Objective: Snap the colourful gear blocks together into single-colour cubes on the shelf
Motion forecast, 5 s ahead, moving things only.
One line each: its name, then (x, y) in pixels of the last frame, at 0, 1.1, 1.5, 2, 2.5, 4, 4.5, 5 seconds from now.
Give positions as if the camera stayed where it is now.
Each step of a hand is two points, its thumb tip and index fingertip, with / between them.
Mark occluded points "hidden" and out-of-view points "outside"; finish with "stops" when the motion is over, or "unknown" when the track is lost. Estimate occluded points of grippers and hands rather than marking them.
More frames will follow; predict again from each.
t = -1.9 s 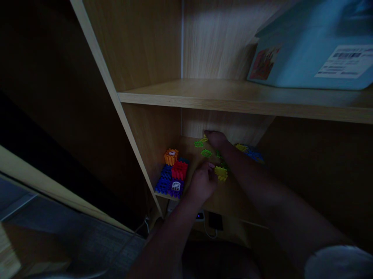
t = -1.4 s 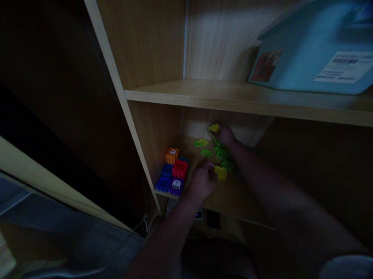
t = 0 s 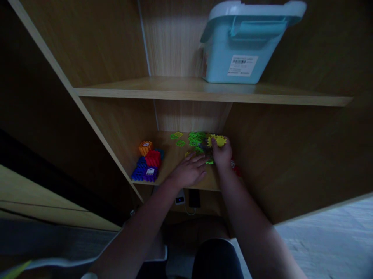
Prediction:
bunch of yellow gear tiles: (218, 140) (213, 139) (204, 141) (198, 142) (194, 140) (178, 143) stops
left hand: (205, 173)/(211, 168) (206, 142)/(206, 136) (207, 145)/(203, 144) (204, 144)/(199, 142) (197, 140)/(192, 142) (179, 139)/(178, 143) stops
right hand: (214, 138)/(218, 137) (211, 138)/(214, 136) (207, 140)/(204, 140) (206, 140)/(205, 141) (198, 146)/(205, 137) (191, 160)/(196, 152) (192, 160)/(195, 153) (193, 156)/(196, 150)

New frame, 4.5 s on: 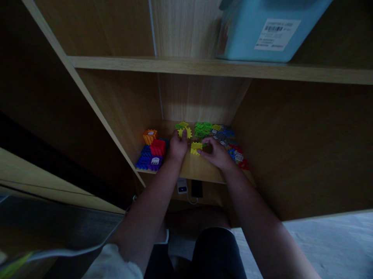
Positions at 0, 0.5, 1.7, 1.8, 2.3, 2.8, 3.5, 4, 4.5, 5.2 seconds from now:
bunch of yellow gear tiles: (185, 133) (186, 132) (200, 137) (200, 137) (202, 139) (200, 138) (188, 135) stops
left hand: (186, 129)/(184, 133) (189, 129)/(187, 133) (194, 132)/(196, 138) (195, 132)/(196, 138) (203, 138)/(201, 136) (196, 132)/(197, 135) (180, 129)/(185, 134) stops
right hand: (198, 151)/(202, 143) (200, 147)/(203, 140) (208, 140)/(206, 138) (211, 139)/(209, 139) (208, 139)/(209, 134) (202, 143)/(203, 134) (198, 148)/(198, 142) stops

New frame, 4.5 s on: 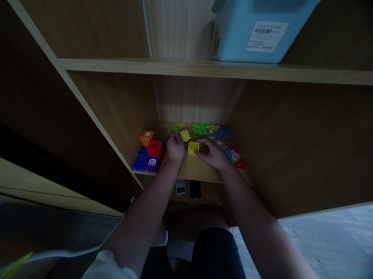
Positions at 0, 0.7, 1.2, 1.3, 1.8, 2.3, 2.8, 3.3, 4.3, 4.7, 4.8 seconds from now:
partly built yellow gear cube: (194, 148) (194, 148) (193, 147) (193, 147) (193, 148) (195, 146) (196, 145) (198, 142) stops
bunch of yellow gear tiles: (185, 136) (185, 136) (185, 136) (185, 136) (185, 137) (184, 139) hidden hidden (177, 143) stops
left hand: (177, 129)/(182, 136) (177, 130)/(182, 136) (178, 130)/(182, 136) (178, 130)/(182, 136) (177, 131)/(181, 136) (179, 135)/(180, 135) (183, 139)/(183, 137) (186, 134)/(190, 136) (193, 148)/(197, 141) stops
right hand: (195, 151)/(196, 142) (196, 151)/(196, 142) (195, 153)/(196, 141) (194, 154)/(196, 141) (195, 155)/(196, 141) (195, 153)/(198, 140) (196, 151)/(200, 140) (197, 148)/(202, 139) stops

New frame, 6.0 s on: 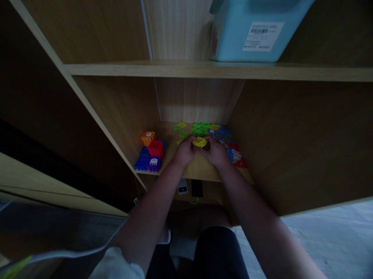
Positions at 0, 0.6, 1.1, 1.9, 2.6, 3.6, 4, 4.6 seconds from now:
left hand: (194, 147)/(198, 141) (191, 143)/(198, 138) (189, 145)/(195, 139) (198, 147)/(200, 139) (198, 146)/(199, 148) (199, 141)/(200, 140) stops
right hand: (200, 148)/(203, 140) (200, 145)/(203, 138) (197, 147)/(200, 140) (201, 141)/(205, 134) (203, 140)/(213, 128) (208, 136)/(206, 138) (204, 139)/(205, 137) (207, 137)/(202, 136)

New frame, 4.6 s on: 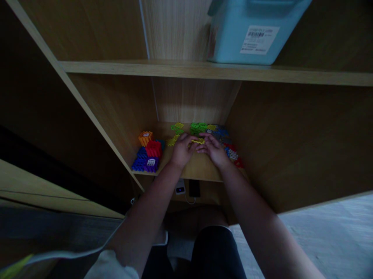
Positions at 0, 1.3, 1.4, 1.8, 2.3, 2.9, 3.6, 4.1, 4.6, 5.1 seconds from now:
yellow gear tile: (198, 142) (197, 141) (196, 141) (196, 141) (194, 151) (197, 156) stops
yellow gear tile: (200, 148) (200, 148) (200, 148) (200, 148) (200, 148) (199, 146) (192, 148) (192, 148) (192, 149) (194, 147)
left hand: (196, 143)/(198, 141) (197, 142)/(198, 142) (196, 143)/(198, 142) (196, 143)/(198, 142) (192, 152)/(193, 153) (197, 162)/(195, 158) (190, 149)/(191, 147) (188, 150)/(190, 148) (188, 150)/(190, 148) (191, 151)/(192, 149)
right hand: (204, 138)/(200, 136) (202, 140)/(201, 141) (201, 140)/(200, 141) (200, 141)/(200, 140) (208, 139)/(204, 141) (198, 148)/(200, 145) (195, 148)/(195, 148) (196, 148)/(196, 148) (195, 148)/(196, 148) (200, 142)/(196, 146)

